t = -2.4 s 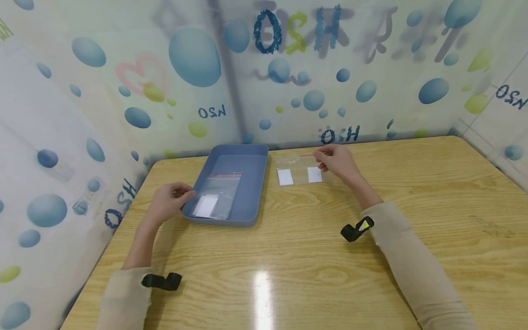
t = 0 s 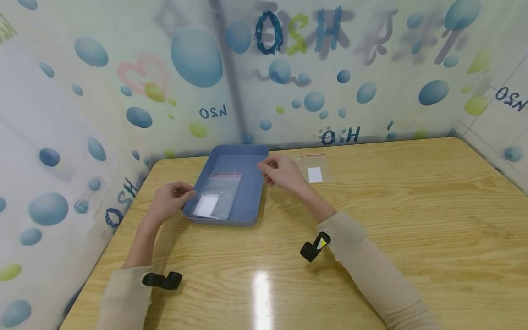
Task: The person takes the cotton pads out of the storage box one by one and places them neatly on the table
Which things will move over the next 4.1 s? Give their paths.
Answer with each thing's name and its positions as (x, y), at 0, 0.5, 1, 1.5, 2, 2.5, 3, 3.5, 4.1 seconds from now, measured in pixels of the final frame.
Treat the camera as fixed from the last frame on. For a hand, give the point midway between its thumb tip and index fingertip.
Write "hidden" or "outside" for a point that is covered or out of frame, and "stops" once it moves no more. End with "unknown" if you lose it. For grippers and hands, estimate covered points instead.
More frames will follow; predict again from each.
right hand: (254, 166) (243, 171) (235, 178) (231, 183) (229, 193) (224, 196) (222, 189) (224, 190) (227, 183)

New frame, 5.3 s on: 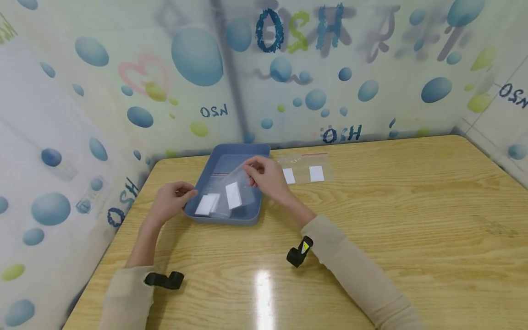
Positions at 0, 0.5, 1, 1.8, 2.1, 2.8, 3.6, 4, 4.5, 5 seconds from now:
clear zip bag with white cotton pad: (238, 188) (248, 183) (261, 177) (289, 170) (298, 166) (323, 159) (343, 161) (350, 162) (355, 162) (358, 164)
right hand: (239, 167) (251, 163) (264, 155) (294, 150) (303, 146) (331, 138) (348, 141) (355, 143) (361, 148) (365, 152)

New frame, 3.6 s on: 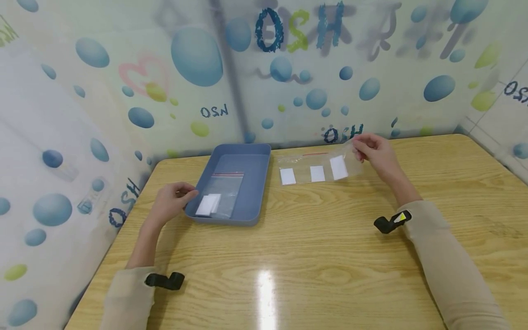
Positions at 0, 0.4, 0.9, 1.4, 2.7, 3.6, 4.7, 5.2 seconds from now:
clear zip bag with white cotton pad: (343, 160) (351, 162) (356, 162) (359, 164) (356, 166) stops
right hand: (349, 141) (356, 143) (362, 147) (367, 152) (363, 158) (355, 148) (322, 149) (309, 153)

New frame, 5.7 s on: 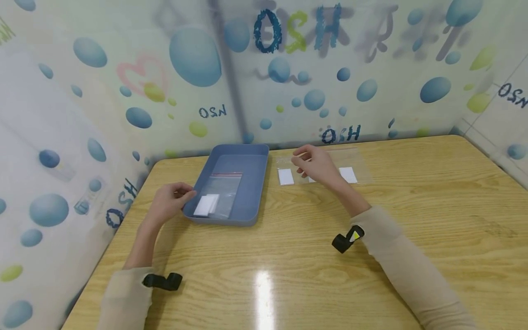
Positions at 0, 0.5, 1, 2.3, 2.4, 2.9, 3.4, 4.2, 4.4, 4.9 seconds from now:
clear zip bag with white cotton pad: (219, 195) (219, 195) (219, 195) (219, 195) (219, 195) (220, 196) (219, 194) (219, 194) (220, 194) (231, 186)
right hand: (289, 157) (269, 162) (250, 168) (231, 190) (230, 192) (226, 184) (222, 184) (222, 181) (221, 179) (231, 171)

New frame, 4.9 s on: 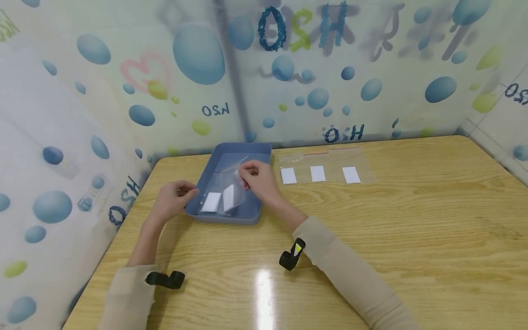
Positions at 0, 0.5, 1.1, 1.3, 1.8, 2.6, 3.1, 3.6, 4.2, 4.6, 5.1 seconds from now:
clear zip bag with white cotton pad: (233, 185) (251, 175) (269, 171) (278, 167) (301, 161) (334, 156) (351, 155) (364, 155) (377, 158) (384, 160) (389, 162)
right hand: (234, 170) (249, 161) (272, 153) (281, 149) (303, 144) (336, 138) (353, 135) (367, 136) (381, 140) (389, 145) (399, 148)

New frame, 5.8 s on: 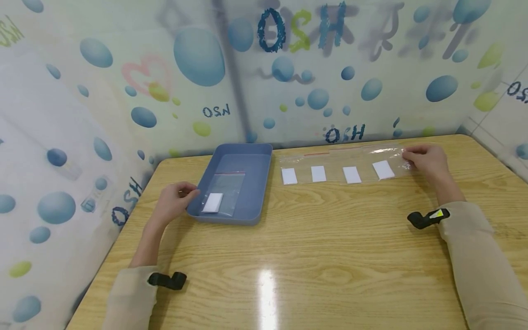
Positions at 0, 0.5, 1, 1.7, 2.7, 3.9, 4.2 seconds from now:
right hand: (401, 151) (402, 154) (404, 154) (395, 146) (362, 139) (319, 153) (309, 157)

